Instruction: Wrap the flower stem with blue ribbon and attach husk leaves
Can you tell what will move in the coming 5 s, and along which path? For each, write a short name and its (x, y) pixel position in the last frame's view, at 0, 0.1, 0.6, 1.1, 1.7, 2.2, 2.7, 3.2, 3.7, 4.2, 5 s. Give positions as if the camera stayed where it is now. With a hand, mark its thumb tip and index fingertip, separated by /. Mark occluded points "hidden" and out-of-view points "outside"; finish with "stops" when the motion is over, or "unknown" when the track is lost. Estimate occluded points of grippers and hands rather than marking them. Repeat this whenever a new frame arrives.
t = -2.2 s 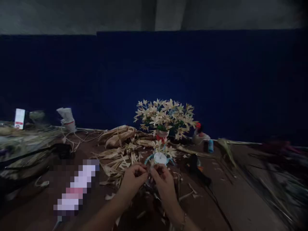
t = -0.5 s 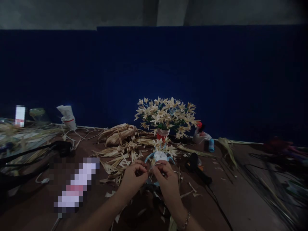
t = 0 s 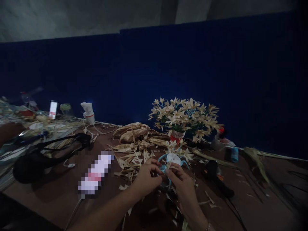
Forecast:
ribbon-wrapped husk flower stem: (165, 169) (167, 169) (165, 169) (163, 169) (161, 169) (160, 168) (161, 167) (156, 165) stops
small blue ribbon roll: (165, 183) (165, 183) (165, 183) (161, 179) (160, 178) (160, 180) (161, 179) (156, 176) (156, 177) stops
left hand: (163, 176)/(163, 177) (164, 174)/(163, 173) (164, 172)/(163, 171) (162, 171)/(159, 171) (161, 168)/(157, 169) (161, 170)/(159, 170) (161, 169)/(158, 168) (156, 163)/(155, 165) (156, 164)/(153, 164) (158, 164)/(157, 166) (158, 166)/(156, 165)
right hand: (167, 170)/(167, 171) (168, 169)/(168, 170) (167, 171)/(170, 176) (166, 171)/(166, 176) (170, 168)/(168, 169) (165, 175)/(162, 177) (165, 172)/(167, 175) (162, 166)/(158, 171) (160, 168)/(163, 172) (161, 167)/(162, 170) (161, 168)/(164, 173)

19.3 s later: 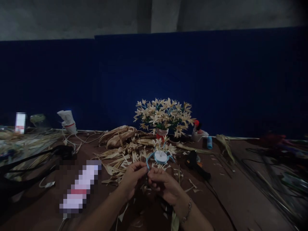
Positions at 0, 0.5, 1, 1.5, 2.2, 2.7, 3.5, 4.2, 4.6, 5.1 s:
small blue ribbon roll: (147, 180) (148, 180) (150, 181) (143, 184) (148, 181) (148, 181) (149, 181) (149, 182) (145, 186) (145, 184)
right hand: (150, 176)/(151, 178) (150, 173)/(152, 175) (148, 172)/(152, 173) (152, 173)/(151, 175) (151, 168)/(151, 170) (150, 170)/(149, 173) (151, 168)/(152, 172) (149, 167)/(150, 170) (151, 170)/(151, 175) (151, 172)/(153, 175)

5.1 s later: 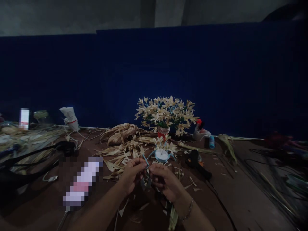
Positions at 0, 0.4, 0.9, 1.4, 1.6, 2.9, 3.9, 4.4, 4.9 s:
small corn husk flower piece: hidden hidden hidden hidden (167, 150) (149, 166) (148, 168) (149, 164) (147, 164)
right hand: (152, 169)/(153, 173) (151, 166)/(152, 169) (165, 155)/(164, 157) unknown

